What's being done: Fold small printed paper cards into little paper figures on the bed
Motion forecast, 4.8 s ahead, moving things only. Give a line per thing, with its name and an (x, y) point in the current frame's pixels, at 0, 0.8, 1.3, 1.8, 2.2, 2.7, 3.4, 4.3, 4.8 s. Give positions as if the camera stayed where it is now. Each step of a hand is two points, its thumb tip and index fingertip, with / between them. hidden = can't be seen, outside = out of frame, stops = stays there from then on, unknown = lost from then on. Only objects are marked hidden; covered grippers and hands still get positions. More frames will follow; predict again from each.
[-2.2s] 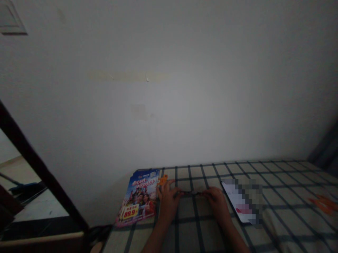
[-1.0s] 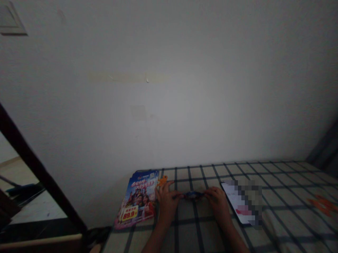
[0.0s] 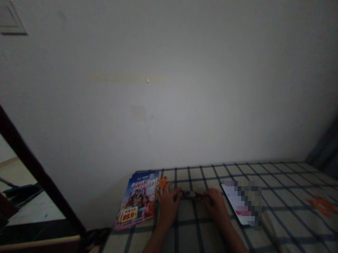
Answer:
small folded colorful paper figure: (192, 195) (201, 189) (212, 178) stops
blue and pink flyer with a white and red back: (140, 196) (140, 196) (140, 196) (140, 196) (140, 196) (140, 196) (149, 192) (170, 187) (183, 190)
left hand: (178, 193)/(180, 189) (180, 195)/(182, 188) (180, 194)/(181, 188) (180, 195)/(181, 188) (177, 195)/(179, 189) (167, 194)/(163, 185) (169, 195)/(166, 186) (182, 198)/(183, 191) (184, 202)/(188, 195)
right hand: (205, 198)/(203, 196) (214, 194)/(210, 190) (219, 183)/(218, 181) (218, 184)/(218, 182) (204, 191)/(200, 186) (198, 197)/(192, 194) (198, 198)/(192, 194) (198, 198)/(192, 194) (195, 200)/(191, 193)

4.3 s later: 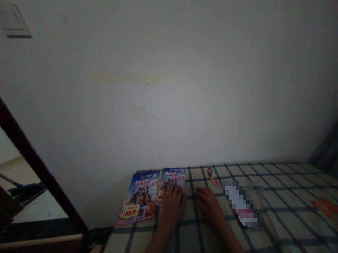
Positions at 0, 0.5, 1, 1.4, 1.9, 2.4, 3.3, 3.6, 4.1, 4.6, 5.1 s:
blue and pink flyer with a white and red back: (171, 186) (184, 190) (188, 194) (189, 196) (191, 198) (190, 196) (191, 193) (193, 193) (192, 193) (192, 196) (192, 196)
left hand: (183, 198)/(184, 191) (185, 202)/(190, 194) (187, 202)/(189, 195) (187, 208)/(191, 193) (187, 209)/(192, 196) (194, 226)/(193, 197) (188, 204)/(189, 197) (184, 203)/(181, 184) (183, 201)/(186, 195) (185, 203)/(188, 196) (183, 202)/(187, 193)
right hand: (199, 198)/(194, 194) (196, 200)/(192, 193) (202, 196)/(197, 190) (195, 203)/(192, 191) (197, 204)/(195, 192) (196, 217)/(194, 197) (203, 202)/(203, 198) (207, 197)/(206, 192) (202, 202)/(199, 195) (201, 206)/(200, 201) (199, 206)/(197, 197)

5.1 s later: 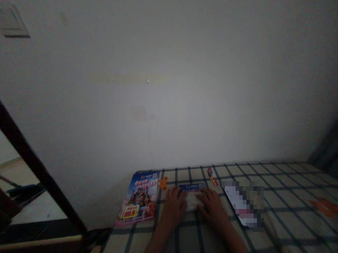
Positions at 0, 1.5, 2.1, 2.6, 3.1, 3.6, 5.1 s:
left hand: (183, 202)/(186, 193) (184, 200)/(188, 192) (187, 201)/(188, 195) (185, 203)/(187, 203) (185, 202)/(187, 197) stops
right hand: (199, 206)/(197, 197) (201, 202)/(199, 192) (202, 202)/(200, 197) (206, 202)/(200, 194) (205, 203)/(199, 195) stops

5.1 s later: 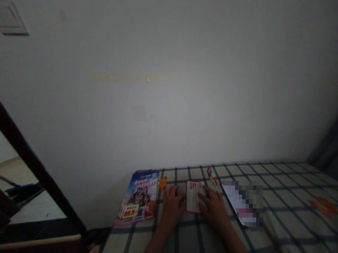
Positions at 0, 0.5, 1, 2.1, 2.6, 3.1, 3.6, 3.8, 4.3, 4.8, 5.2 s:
left hand: (184, 201)/(186, 195) (184, 202)/(186, 195) (184, 201)/(186, 194) (184, 201)/(186, 195) (185, 200)/(186, 195) (186, 201)/(187, 193) (191, 198)/(192, 190) stops
right hand: (202, 204)/(199, 194) (202, 204)/(198, 195) (202, 204)/(198, 195) (201, 204)/(198, 194) (201, 204)/(199, 195) (205, 203)/(198, 195) (208, 204)/(200, 194) (206, 201)/(202, 194) (206, 193)/(202, 192) (211, 203)/(203, 192) (214, 212)/(202, 195)

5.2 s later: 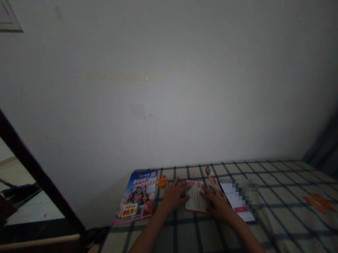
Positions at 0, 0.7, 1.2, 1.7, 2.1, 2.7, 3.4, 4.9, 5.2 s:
left hand: (190, 198)/(191, 187) (187, 198)/(190, 187) (196, 198)/(192, 186) (195, 197)/(191, 186) (195, 197)/(192, 186) (195, 197)/(192, 186) (193, 196)/(192, 186) (195, 200)/(192, 185) (196, 200)/(192, 186)
right hand: (212, 210)/(201, 194) (212, 210)/(202, 193) (206, 202)/(201, 195) (204, 194)/(201, 189) (202, 190)/(200, 183) (203, 188)/(201, 180) (203, 189)/(199, 185) (210, 204)/(205, 199) (207, 200)/(205, 199)

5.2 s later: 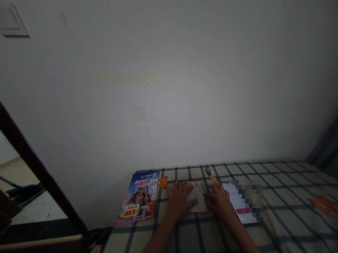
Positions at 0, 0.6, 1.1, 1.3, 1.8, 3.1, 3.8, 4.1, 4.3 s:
right hand: (209, 201)/(206, 200) (205, 191)/(203, 191) (203, 183)/(201, 184) (202, 181)/(201, 181) (202, 179)/(201, 179) (205, 192)/(203, 194) (207, 201)/(206, 203) (209, 206)/(207, 209) (210, 209)/(208, 211)

